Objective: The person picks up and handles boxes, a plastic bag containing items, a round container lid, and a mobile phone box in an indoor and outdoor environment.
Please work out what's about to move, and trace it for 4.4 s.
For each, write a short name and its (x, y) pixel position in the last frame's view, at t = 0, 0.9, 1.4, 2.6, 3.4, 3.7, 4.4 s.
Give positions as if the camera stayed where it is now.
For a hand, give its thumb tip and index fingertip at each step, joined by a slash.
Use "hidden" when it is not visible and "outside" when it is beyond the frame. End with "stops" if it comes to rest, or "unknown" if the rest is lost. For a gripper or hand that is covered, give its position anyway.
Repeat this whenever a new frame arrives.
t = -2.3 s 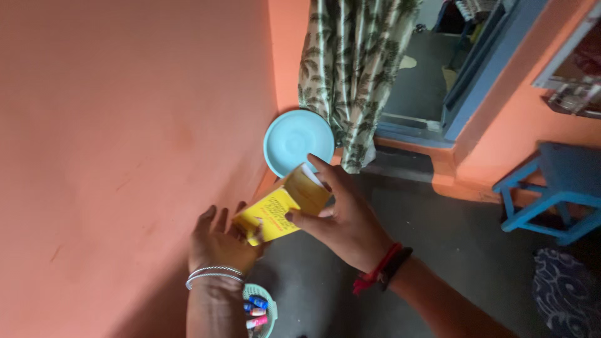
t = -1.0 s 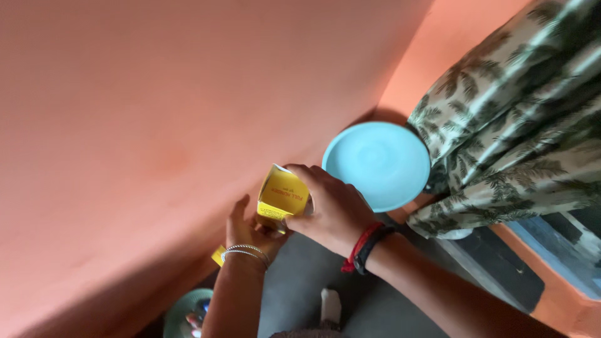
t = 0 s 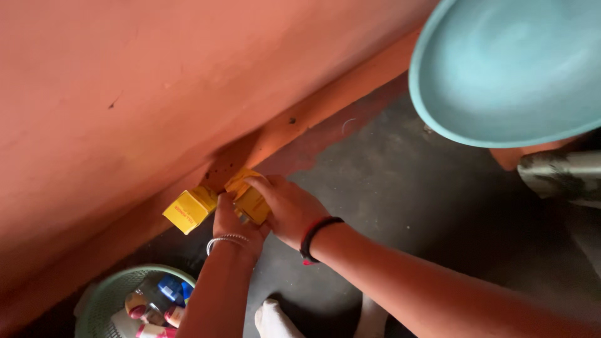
yellow medicine box: (248, 195) (164, 243) outside hidden hidden hidden hidden
yellow medicine box: (190, 209) (123, 276) outside outside outside outside hidden
left hand: (226, 191)/(241, 188) (147, 270)/(90, 285) outside unknown
right hand: (266, 208)/(250, 178) (195, 249)/(170, 206) outside/(141, 296) unknown

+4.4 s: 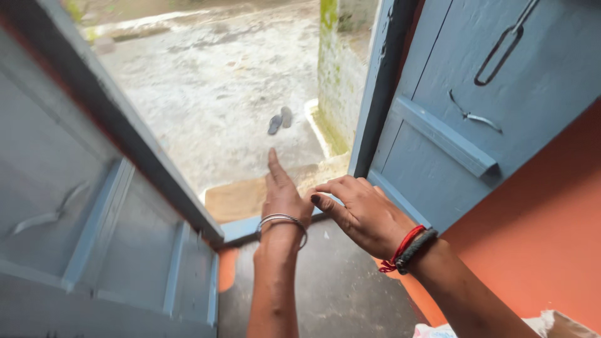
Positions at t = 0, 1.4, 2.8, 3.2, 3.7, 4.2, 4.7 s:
left hand: (313, 191)/(266, 146) (227, 11)/outside outside outside outside outside outside
right hand: (319, 200)/(317, 192) (251, 11)/(243, 6) outside outside (116, 2)/outside outside outside

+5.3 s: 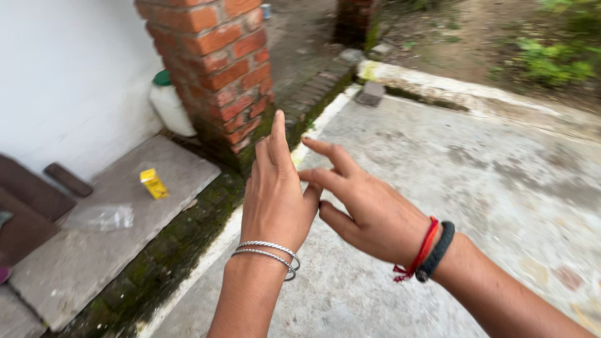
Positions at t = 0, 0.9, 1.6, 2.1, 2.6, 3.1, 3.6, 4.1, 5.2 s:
yellow medicine box: (153, 184) (153, 184) (153, 184) (153, 184) (153, 184) (158, 184) (153, 158) (139, 136) (275, 245)
left hand: (314, 180)/(273, 110) (189, 118)/(152, 98) (161, 146)/(138, 146) (146, 177)/(140, 178) (159, 193)/(138, 183) (154, 190)/(143, 180) (152, 164)/(143, 158) (122, 133)/(116, 130) (264, 231)/(247, 253)
right hand: (323, 209)/(302, 179) (184, 111)/(168, 102) (159, 110)/(143, 111) (166, 142)/(160, 139) (168, 161)/(167, 166) (183, 172)/(186, 176) (186, 163)/(171, 149) (154, 149)/(136, 140) (286, 256)/(253, 267)

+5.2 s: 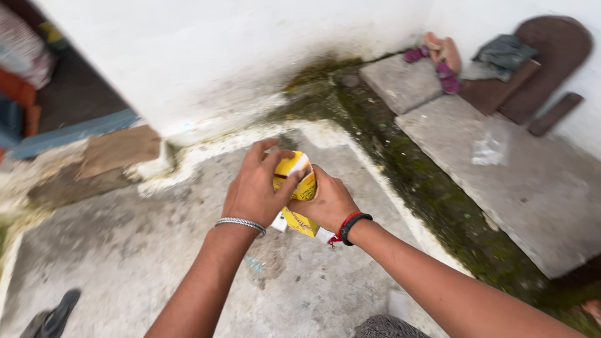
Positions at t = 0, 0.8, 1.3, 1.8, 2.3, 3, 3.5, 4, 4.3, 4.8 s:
yellow medicine box: (297, 191) (156, 169) (102, 141) (22, 114) outside outside outside outside outside outside
left hand: (298, 171)/(290, 153) (136, 138)/(130, 137) (90, 124)/(56, 119) outside outside outside outside outside outside outside
right hand: (288, 203)/(299, 177) (150, 177)/(152, 117) (84, 149)/(77, 92) (43, 107)/(58, 100) outside outside outside outside outside outside

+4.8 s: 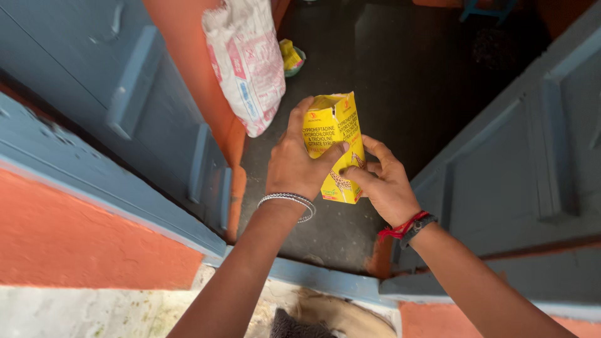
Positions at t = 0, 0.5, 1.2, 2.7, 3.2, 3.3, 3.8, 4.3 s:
yellow medicine box: (335, 146) (326, 60) outside outside outside outside (260, 19) (268, 48)
left hand: (343, 149)/(306, 98) (329, 65)/outside outside outside outside outside (267, 17)/(254, 17) (274, 56)/(269, 60)
right hand: (346, 174)/(359, 139) (323, 87)/(345, 52) outside outside outside outside (272, 18)/(271, 29) (283, 40)/(281, 46)

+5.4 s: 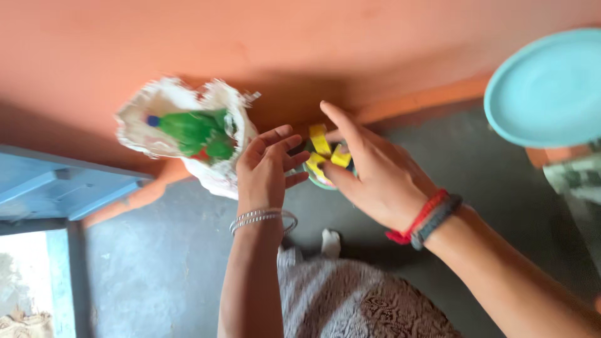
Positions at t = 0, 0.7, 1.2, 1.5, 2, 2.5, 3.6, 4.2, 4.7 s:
left hand: (281, 147)/(287, 130) outside outside outside outside outside unknown
right hand: (328, 169)/(330, 106) outside outside outside outside outside unknown

